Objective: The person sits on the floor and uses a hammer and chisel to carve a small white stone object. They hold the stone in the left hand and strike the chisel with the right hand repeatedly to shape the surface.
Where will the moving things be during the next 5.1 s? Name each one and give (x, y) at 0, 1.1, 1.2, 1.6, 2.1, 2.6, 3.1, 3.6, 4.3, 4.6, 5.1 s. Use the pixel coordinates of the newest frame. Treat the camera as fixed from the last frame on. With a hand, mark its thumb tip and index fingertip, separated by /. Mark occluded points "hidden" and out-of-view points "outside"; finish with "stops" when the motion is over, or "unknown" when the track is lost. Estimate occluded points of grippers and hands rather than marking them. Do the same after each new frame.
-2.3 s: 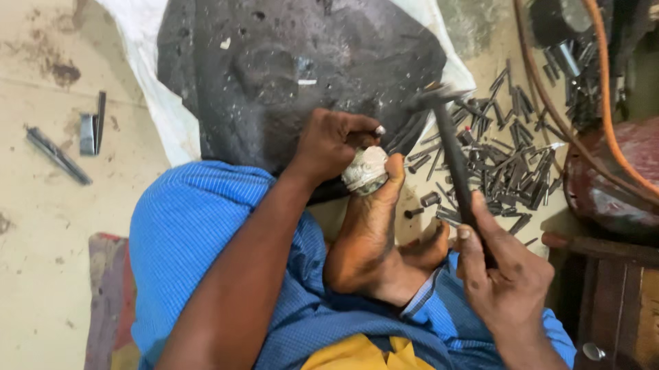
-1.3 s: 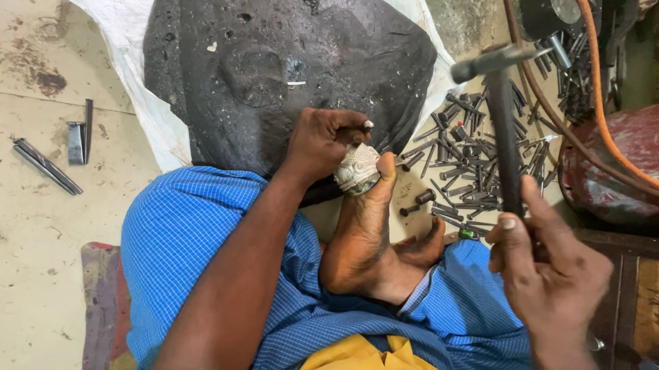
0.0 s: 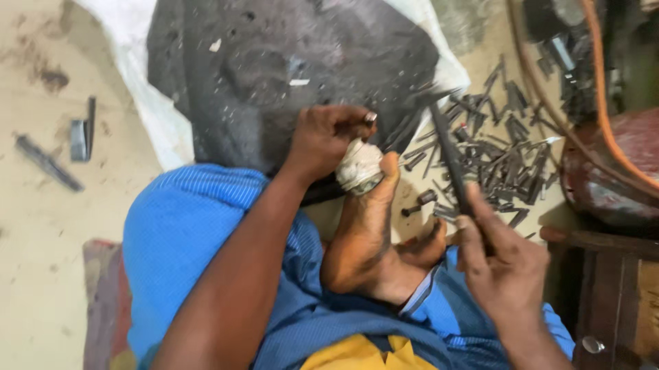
hammer with dark handle: (446, 144) (446, 143) (479, 128) (520, 115) (420, 155) (460, 140) (452, 145) (479, 191) (474, 194) (474, 185) (476, 174)
small metal chisel: (368, 121) (364, 123) (366, 123) (366, 127) (368, 129) (369, 128) (367, 130) (349, 93) (333, 100) (357, 130) (361, 130)
small white carved ornament: (360, 166) (358, 167) (360, 166) (358, 168) (359, 169) (360, 169) (358, 169) (358, 169) (346, 162) (350, 169) (354, 169)
left hand: (366, 128)/(370, 119) (362, 130)/(366, 121) (364, 129)/(370, 118) (364, 133)/(368, 121) (368, 134)/(369, 119) (364, 133)/(371, 123) (364, 138)/(369, 126) (355, 97)/(349, 91) (336, 109)/(336, 106) (354, 136)/(359, 126) (358, 137)/(362, 125)
right hand: (465, 218)/(477, 184) (466, 213)/(478, 177) (489, 213)/(505, 177) (519, 215)/(539, 179) (446, 226)/(451, 188) (475, 217)/(488, 182) (466, 218)/(476, 183) (481, 261)/(496, 232) (473, 262)/(489, 233) (476, 256)/(491, 227) (479, 250)/(496, 218)

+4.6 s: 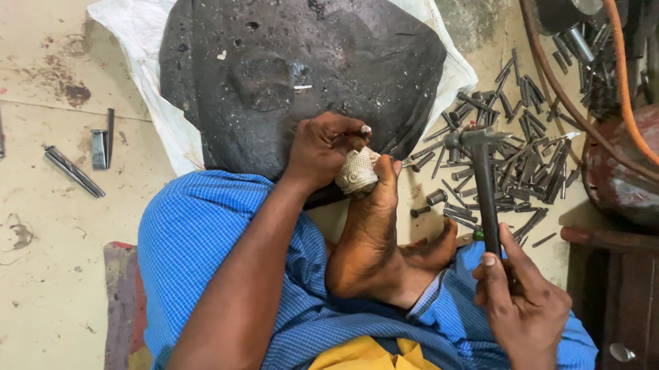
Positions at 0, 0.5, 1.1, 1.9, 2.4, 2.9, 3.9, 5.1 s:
hammer with dark handle: (484, 185) (485, 173) (477, 164) (489, 140) (438, 156) (457, 152) (486, 140) (542, 115)
right hand: (488, 258)/(503, 227) (490, 251)/(507, 218) (487, 245)/(505, 209) (487, 214)/(504, 178) (456, 229)/(468, 195) (473, 232)/(485, 196) (493, 225)/(513, 186) (534, 228)/(559, 188)

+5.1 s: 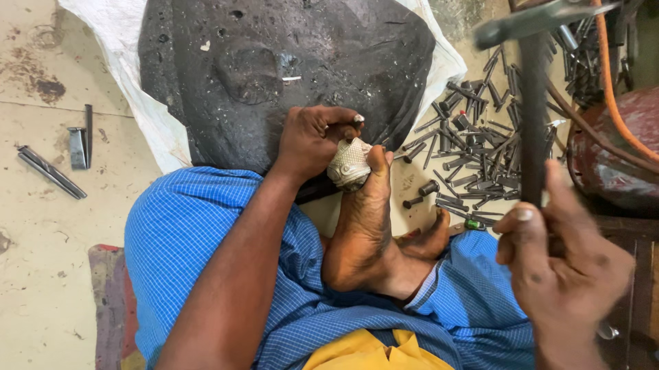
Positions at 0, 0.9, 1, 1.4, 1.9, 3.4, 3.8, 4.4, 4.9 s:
hammer with dark handle: (533, 103) (436, 141) (410, 156) (444, 144) (427, 152) (484, 168) (495, 181) (481, 176) (481, 163)
small metal chisel: (355, 123) (358, 124) (355, 126) (356, 123) (358, 126) (346, 89) (318, 86) (335, 98) (349, 114)
small white carved ornament: (349, 163) (350, 163) (349, 163) (350, 162) (349, 164) (351, 163) (352, 149) (346, 147) (351, 152)
left hand: (358, 126)/(360, 119) (358, 131)/(359, 118) (354, 129)/(359, 117) (356, 127)/(359, 115) (356, 133)/(358, 121) (349, 92)/(346, 86) (321, 82)/(325, 88) (332, 113)/(336, 98) (347, 119)/(352, 109)
right hand: (526, 215)/(550, 175) (445, 215)/(454, 182) (441, 221)/(449, 187) (463, 220)/(475, 183) (451, 218)/(460, 184) (487, 242)/(503, 210) (494, 252)/(510, 222) (482, 250)/(496, 220) (486, 240)/(500, 206)

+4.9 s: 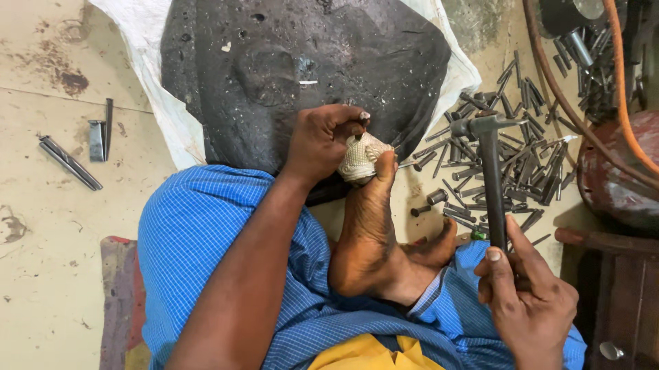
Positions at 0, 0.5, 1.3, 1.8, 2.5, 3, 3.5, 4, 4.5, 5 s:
hammer with dark handle: (491, 175) (487, 163) (444, 146) (448, 143) (460, 137) (615, 112) (487, 120) (593, 110) (445, 134) (448, 141)
right hand: (493, 252)/(508, 219) (490, 249)/(508, 212) (455, 219)/(465, 184) (460, 217)/(473, 182) (479, 218)/(495, 180) (565, 216)/(603, 174) (497, 215)/(516, 174) (561, 217)/(589, 175) (470, 208)/(484, 170) (455, 217)/(466, 183)

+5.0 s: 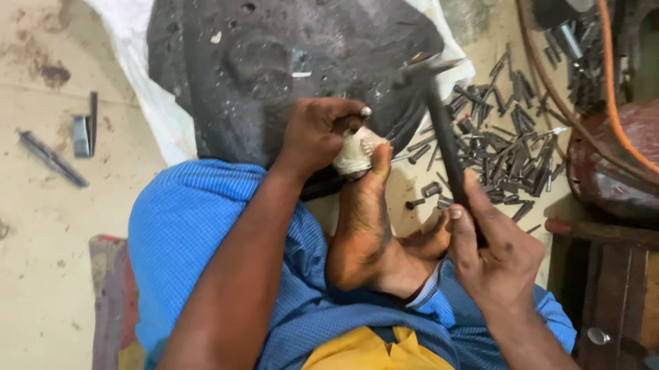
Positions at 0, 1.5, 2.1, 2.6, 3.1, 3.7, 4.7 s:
hammer with dark handle: (443, 134) (439, 136) (460, 125) (560, 101) (420, 144) (475, 181) (472, 175)
small metal chisel: (362, 115) (356, 114) (357, 110) (357, 113) (362, 116) (326, 77) (357, 109)
left hand: (352, 121)/(363, 108) (348, 118)/(359, 106) (353, 119)/(361, 106) (352, 116)/(359, 105) (359, 123)/(366, 112) (329, 81)/(331, 77) (351, 114)/(359, 107)
right hand: (450, 210)/(461, 176) (462, 206)/(474, 167) (479, 206)/(495, 170) (517, 199)/(541, 162) (448, 210)/(455, 176) (475, 248)/(490, 219) (477, 248)/(491, 216)

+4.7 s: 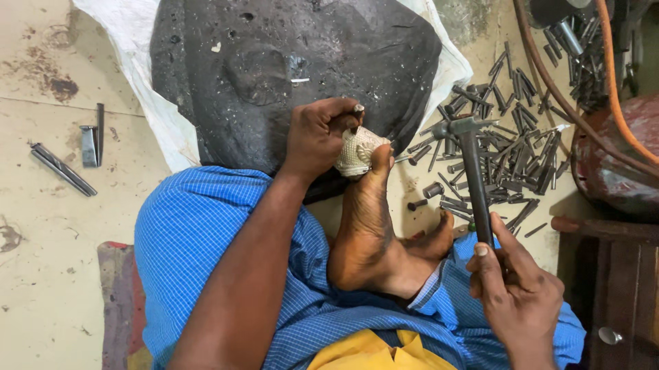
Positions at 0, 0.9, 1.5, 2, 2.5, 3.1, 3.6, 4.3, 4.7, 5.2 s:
hammer with dark handle: (473, 175) (473, 138) (434, 148) (443, 144) (459, 128) (453, 129) (525, 107) (494, 109) (410, 140) (421, 143)
right hand: (481, 248)/(493, 215) (493, 223)/(507, 183) (462, 217)/(471, 180) (468, 213)/(478, 177) (485, 215)/(502, 173) (476, 216)/(489, 177) (532, 212)/(557, 170) (507, 216)/(528, 174) (444, 202)/(448, 164) (449, 209)/(457, 172)

